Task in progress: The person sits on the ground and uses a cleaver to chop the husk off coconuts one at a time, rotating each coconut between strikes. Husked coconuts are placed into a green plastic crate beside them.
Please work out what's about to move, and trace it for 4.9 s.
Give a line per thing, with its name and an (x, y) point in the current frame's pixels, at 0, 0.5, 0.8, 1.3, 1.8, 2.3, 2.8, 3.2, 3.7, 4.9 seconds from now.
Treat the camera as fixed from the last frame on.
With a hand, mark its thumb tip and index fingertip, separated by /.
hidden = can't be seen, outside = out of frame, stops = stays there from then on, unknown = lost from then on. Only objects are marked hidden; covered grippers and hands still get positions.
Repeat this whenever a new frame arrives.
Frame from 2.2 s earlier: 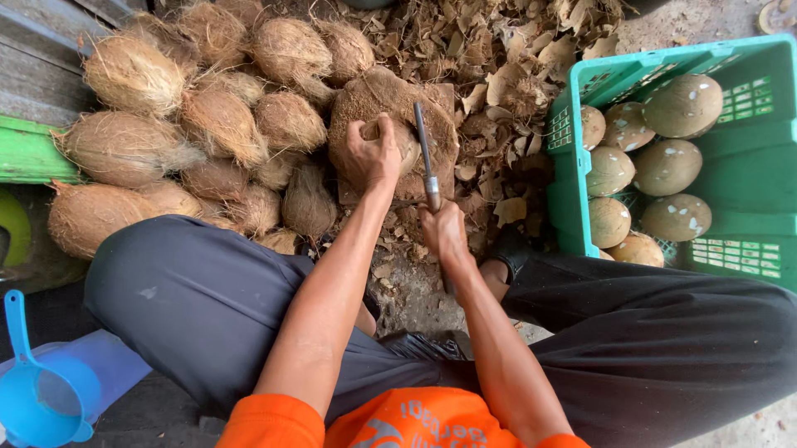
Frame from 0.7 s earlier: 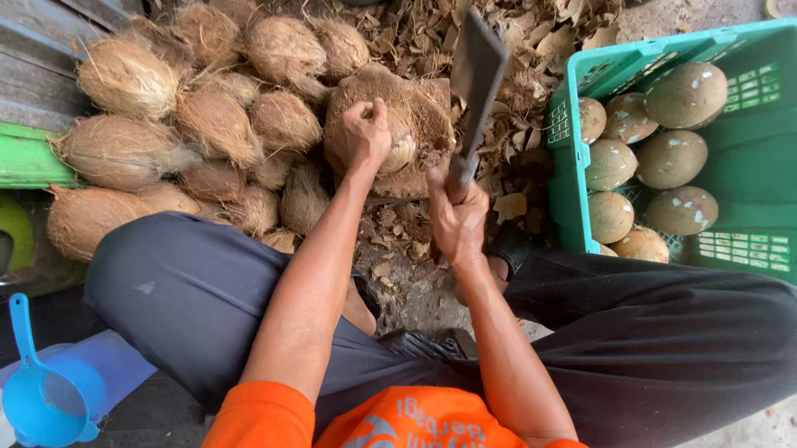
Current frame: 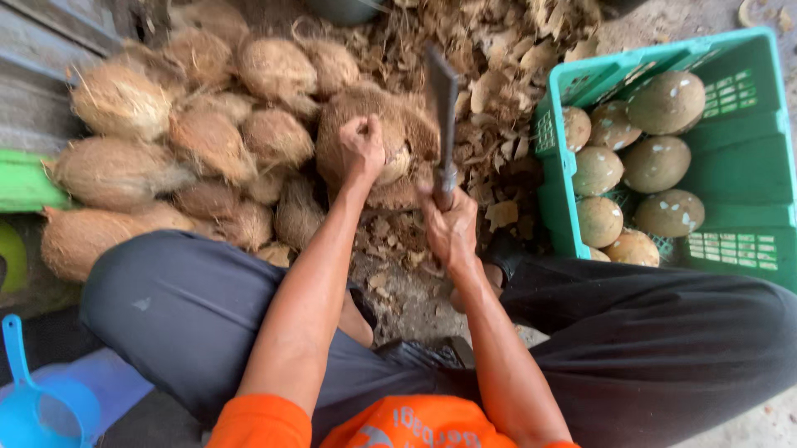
cleaver with wooden handle: (446, 168) (427, 189) (456, 168) (418, 188) (412, 193) (429, 176) (430, 194) (447, 167) (443, 168) (432, 182)
left hand: (373, 114)/(376, 136) (378, 116)/(371, 129) (369, 121)/(365, 131) (369, 122)/(365, 130) (360, 126)/(354, 129) (363, 123)/(370, 136) (365, 123)/(365, 132) (365, 128)/(369, 136) (357, 127)/(358, 137) (379, 110)/(376, 129)
right hand: (422, 194)/(428, 214) (413, 205)/(420, 224) (420, 188)/(423, 213) (405, 204)/(407, 219) (400, 214)/(403, 228) (412, 198)/(418, 214) (416, 208)/(419, 224) (419, 202)/(423, 217) stops

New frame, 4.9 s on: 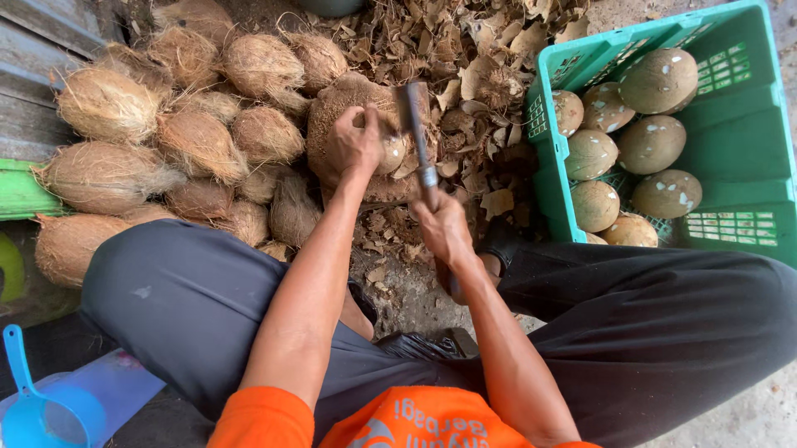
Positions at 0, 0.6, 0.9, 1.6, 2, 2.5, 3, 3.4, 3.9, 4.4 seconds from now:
cleaver with wooden handle: (427, 174) (445, 162) (427, 174) (425, 180) (422, 185) (422, 180) (419, 178) (418, 183) (420, 174) (430, 165)
left hand: (371, 104)/(369, 123) (369, 109)/(372, 126) (369, 111)/(370, 128) (369, 113)/(369, 127) (367, 116)/(368, 129) (359, 117)/(338, 121) (364, 102)/(363, 127) (366, 107)/(369, 128) (365, 107)/(370, 127) (365, 111)/(367, 133)
right hand: (417, 195)/(418, 206) (419, 195)/(421, 205) (413, 198)/(416, 211) (413, 202)/(416, 216) (409, 208)/(411, 219) (408, 204)/(419, 222) (406, 196)/(417, 216) (405, 195)/(414, 217) (406, 196)/(417, 217) (413, 194)/(420, 213)

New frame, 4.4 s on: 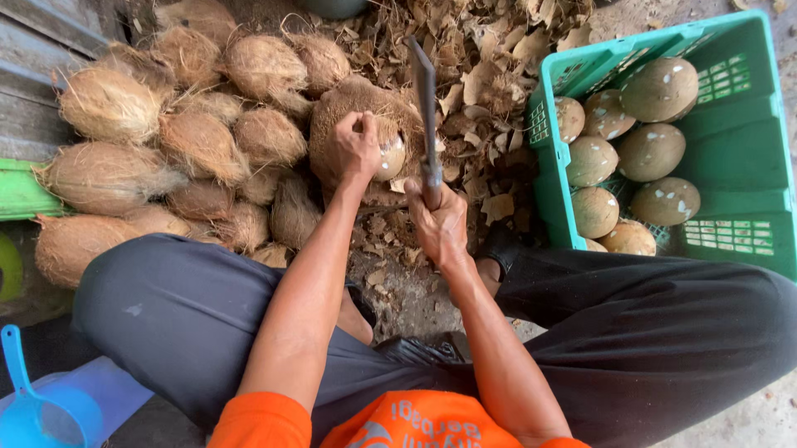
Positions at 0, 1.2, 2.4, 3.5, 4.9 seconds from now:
cleaver with wooden handle: (431, 168) (414, 186) (428, 180) (439, 171) (412, 193)
small partly shelled coconut: (376, 151) (371, 152) (381, 153) (372, 153) (357, 155)
left hand: (366, 112)/(368, 134) (367, 115)/(367, 127) (376, 119)/(377, 134) (376, 131)/(358, 119) (347, 137)/(317, 148)
right hand: (413, 196)/(420, 215) (403, 212)/(411, 227) (413, 199)/(416, 217) (417, 200)/(426, 220) (409, 223)/(412, 229)

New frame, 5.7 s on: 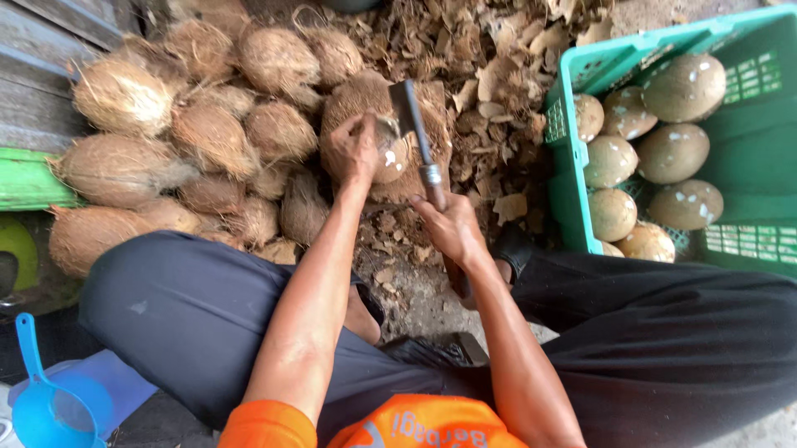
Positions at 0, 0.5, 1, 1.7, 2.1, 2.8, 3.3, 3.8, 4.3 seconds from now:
cleaver with wooden handle: (430, 174) (447, 166) (464, 155) (437, 176) (435, 176) (435, 178) (423, 189) (442, 172) (464, 158)
left hand: (368, 112)/(370, 127) (371, 107)/(374, 123) (373, 113)/(379, 133) (371, 111)/(374, 126) (372, 116)/(376, 130) (368, 133)/(354, 129) (366, 137)/(341, 129) (371, 136)/(355, 142) (376, 139)/(361, 143)
right hand: (417, 198)/(423, 214) (424, 195)/(433, 216) (431, 191)/(433, 207) (415, 197)/(427, 219) (423, 200)/(428, 216) (417, 209)/(419, 223) (411, 216)/(418, 225) (422, 198)/(428, 211) (428, 201)/(429, 205)

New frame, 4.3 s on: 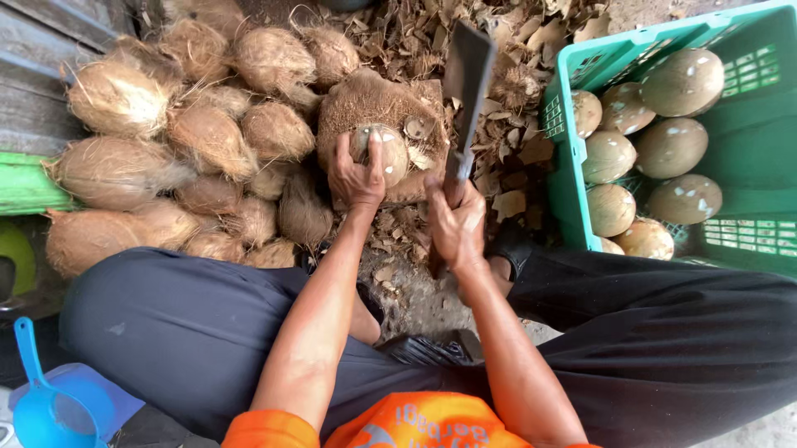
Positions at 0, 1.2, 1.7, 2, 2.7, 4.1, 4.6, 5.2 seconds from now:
cleaver with wooden handle: (461, 156) (469, 161) (440, 181) (455, 160) (462, 154) (449, 161) (462, 165) (436, 171)
left hand: (372, 138)/(358, 142) (366, 130)/(353, 125) (366, 112)/(360, 121) (373, 107)/(371, 114) (368, 112)/(374, 133) (365, 116)/(371, 125) (367, 113)/(378, 134) (367, 118)/(377, 134)
right hand: (426, 199)/(427, 203) (458, 188)/(459, 195) (428, 203)/(432, 210) (429, 185)/(433, 205) (424, 185)/(430, 206) (425, 190)/(432, 211) (426, 193)/(432, 212) (417, 194)/(420, 208)

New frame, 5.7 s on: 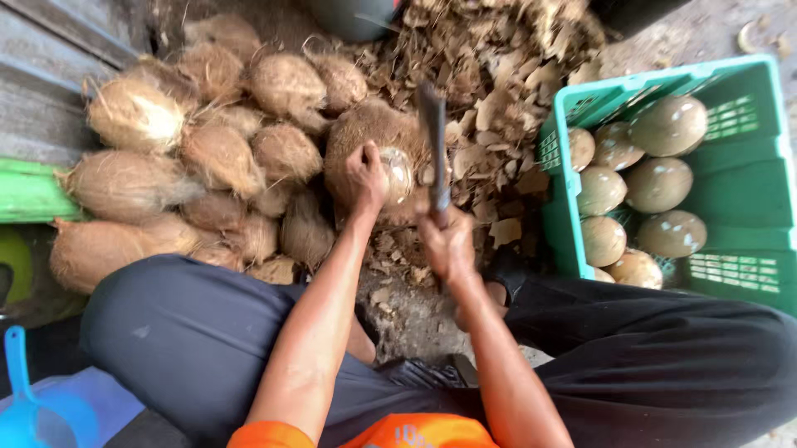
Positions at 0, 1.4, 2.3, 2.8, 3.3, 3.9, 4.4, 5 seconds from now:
cleaver with wooden handle: (441, 192) (423, 207) (419, 216) (428, 207) (423, 213) (426, 214) (424, 214) (426, 204)
left hand: (368, 142)/(379, 161) (367, 145)/(371, 157) (359, 146)/(366, 154) (350, 147)/(357, 158) (357, 147)/(362, 154) (360, 148)/(364, 156) (369, 142)/(365, 155) (372, 136)/(365, 147)
right hand: (418, 213)/(421, 231) (420, 226)/(417, 240) (413, 228)/(414, 241) (416, 230)/(426, 244) (414, 231)/(420, 243) (417, 238)/(419, 246) (409, 233)/(414, 246) (403, 226)/(411, 241)

